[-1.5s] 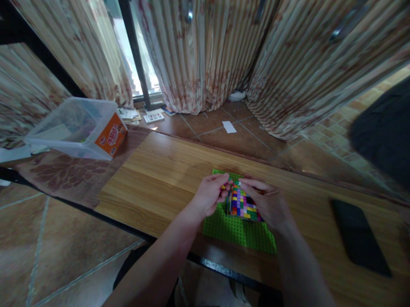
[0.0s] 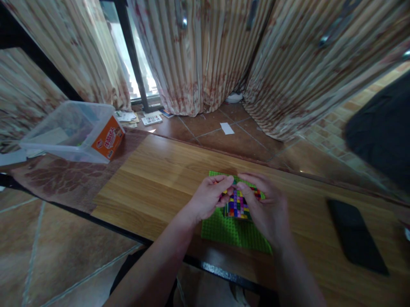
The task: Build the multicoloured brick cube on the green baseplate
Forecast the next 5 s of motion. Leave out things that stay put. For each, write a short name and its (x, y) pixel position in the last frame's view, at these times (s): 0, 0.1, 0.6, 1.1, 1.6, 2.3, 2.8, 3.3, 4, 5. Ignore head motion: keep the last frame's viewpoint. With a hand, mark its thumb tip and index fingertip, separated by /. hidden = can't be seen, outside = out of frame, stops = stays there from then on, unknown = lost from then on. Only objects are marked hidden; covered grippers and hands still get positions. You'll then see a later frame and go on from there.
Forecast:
small white brick: hidden hidden (241, 187) (245, 187) (248, 181) (247, 182) (237, 184) stops
left hand: (239, 177)/(232, 192) (240, 179)/(233, 193) (236, 176)/(233, 190) (233, 175)/(234, 187) (230, 174)/(230, 184) (230, 174)/(229, 184) (227, 176)/(229, 186) (230, 177)/(229, 186) (229, 170)/(230, 185) (233, 176)/(232, 190)
right hand: (241, 184)/(236, 178) (239, 185)/(234, 182) (242, 187)/(238, 182) (244, 191)/(247, 183) (248, 184)/(249, 180) (249, 184)/(243, 179) (243, 185)/(239, 184) (241, 186)/(236, 186) (238, 186)/(235, 183) (228, 191)/(226, 191)

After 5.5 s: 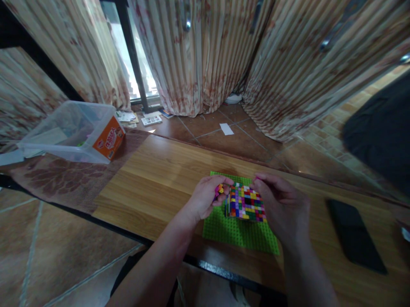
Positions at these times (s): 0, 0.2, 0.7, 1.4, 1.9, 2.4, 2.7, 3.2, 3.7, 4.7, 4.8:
small pink brick: (256, 177) (258, 175) (251, 182) (241, 184) (244, 184) (243, 185) (243, 185) hidden hidden hidden hidden
left hand: (227, 179)/(233, 185) (227, 180)/(233, 185) (226, 180)/(232, 184) (226, 180)/(232, 185) (227, 180)/(232, 185) (226, 180)/(231, 185) (226, 179)/(231, 184) (224, 171)/(231, 184) (227, 173)/(232, 189) (221, 175)/(229, 183) (221, 175)/(229, 183)
right hand: (257, 182)/(254, 177) (260, 182)/(255, 176) (252, 184)/(248, 180) (245, 186)/(239, 184) (247, 185)/(242, 180) (247, 185)/(241, 181) (246, 185)/(241, 179) (228, 192)/(221, 185) (222, 192)/(217, 192) (250, 187)/(247, 189) (250, 187)/(247, 190)

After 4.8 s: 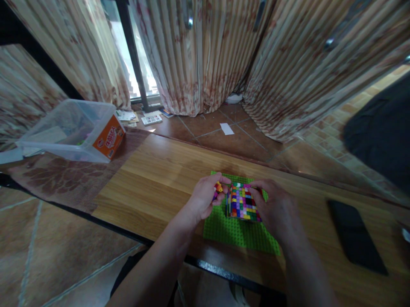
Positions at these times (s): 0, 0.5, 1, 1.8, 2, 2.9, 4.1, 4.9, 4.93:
left hand: (221, 174)/(230, 183) (221, 175)/(230, 183) (222, 174)/(230, 183) (221, 174)/(230, 183) (221, 173)/(230, 183) (218, 166)/(233, 182) (226, 181)/(232, 183) stops
right hand: (251, 187)/(248, 190) (249, 187)/(246, 188) (249, 186)/(247, 186) (249, 187)/(245, 183) (250, 187)/(247, 179) (241, 190)/(236, 184) (259, 186)/(251, 185) (254, 187)/(248, 182) (254, 186)/(248, 182)

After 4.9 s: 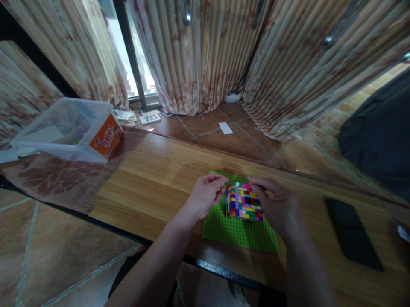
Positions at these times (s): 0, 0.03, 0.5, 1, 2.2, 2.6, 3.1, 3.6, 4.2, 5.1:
handful of small coloured bricks: hidden hidden hidden hidden (207, 186) (194, 178) (196, 178) (202, 181) (212, 190) (213, 191)
small yellow brick: hidden hidden hidden hidden (258, 180) (253, 185) (251, 186) (250, 186) hidden hidden
left hand: (228, 180)/(228, 183) (228, 180)/(228, 184) (229, 181)/(230, 184) (230, 178)/(223, 182) (212, 166)/(218, 174) (193, 163)/(195, 160) (197, 164)/(198, 160) (203, 166)/(204, 162) (218, 176)/(223, 174) (223, 177)/(228, 181)
right hand: (253, 186)/(247, 181) (253, 185)/(247, 181) (252, 184)/(249, 179) (252, 184)/(250, 177) (261, 182)/(258, 181) (256, 186)/(253, 188) (254, 188)/(251, 189) (253, 187)/(250, 188) (225, 191)/(217, 184) (234, 187)/(232, 186)

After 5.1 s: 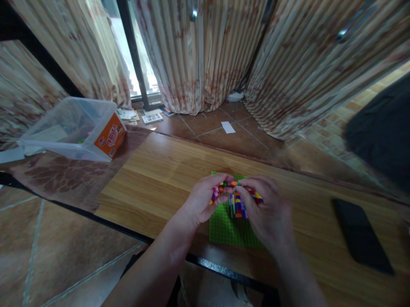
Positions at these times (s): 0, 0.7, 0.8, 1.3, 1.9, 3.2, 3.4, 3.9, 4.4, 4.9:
small orange brick: (234, 183) hidden hidden hidden hidden (242, 184) (244, 185) (273, 181) (261, 183) (258, 185)
left hand: (227, 177)/(233, 180) (239, 180)/(235, 188) (235, 178)/(233, 186) (232, 177)/(230, 182) (234, 177)/(231, 183) (248, 186)/(240, 195) (249, 186)/(242, 195) (241, 180)/(236, 187) stops
right hand: (239, 187)/(237, 186) (254, 185)/(252, 180) (266, 182)/(262, 174) (266, 186)/(261, 183) (259, 187)/(254, 186) (245, 190)/(239, 190) (247, 189)/(239, 189) (275, 182)/(269, 181) (263, 185)/(258, 186) (261, 185)/(254, 185)

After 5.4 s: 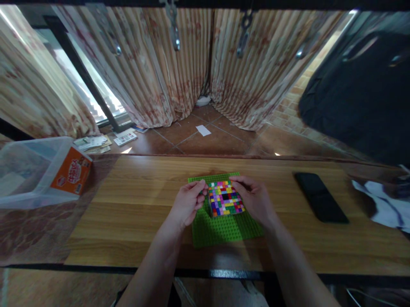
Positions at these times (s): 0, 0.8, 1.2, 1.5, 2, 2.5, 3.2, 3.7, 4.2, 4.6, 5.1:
handful of small coloured bricks: hidden (187, 191) (192, 192) (198, 196) (194, 194) (194, 195) (198, 196) (196, 194) (201, 196) stops
small red brick: hidden hidden hidden (201, 191) (225, 182) (237, 184) stops
left hand: (210, 181)/(207, 189) (185, 178)/(188, 175) (188, 178)/(192, 174) (197, 181)/(202, 178) (191, 180)/(193, 178) (191, 182)/(195, 181) (196, 183)/(201, 182) (191, 179)/(198, 178) (193, 180)/(205, 179) (195, 182)/(203, 179) (196, 184)/(204, 179)
right hand: (232, 182)/(228, 180) (209, 195)/(201, 194) (201, 198)/(198, 192) (206, 194)/(200, 193) (228, 185)/(226, 184) (238, 184)/(237, 184) (236, 184)/(234, 186) (242, 185)/(241, 180) (203, 216)/(199, 216) (200, 214)/(200, 221) (203, 212)/(200, 218)

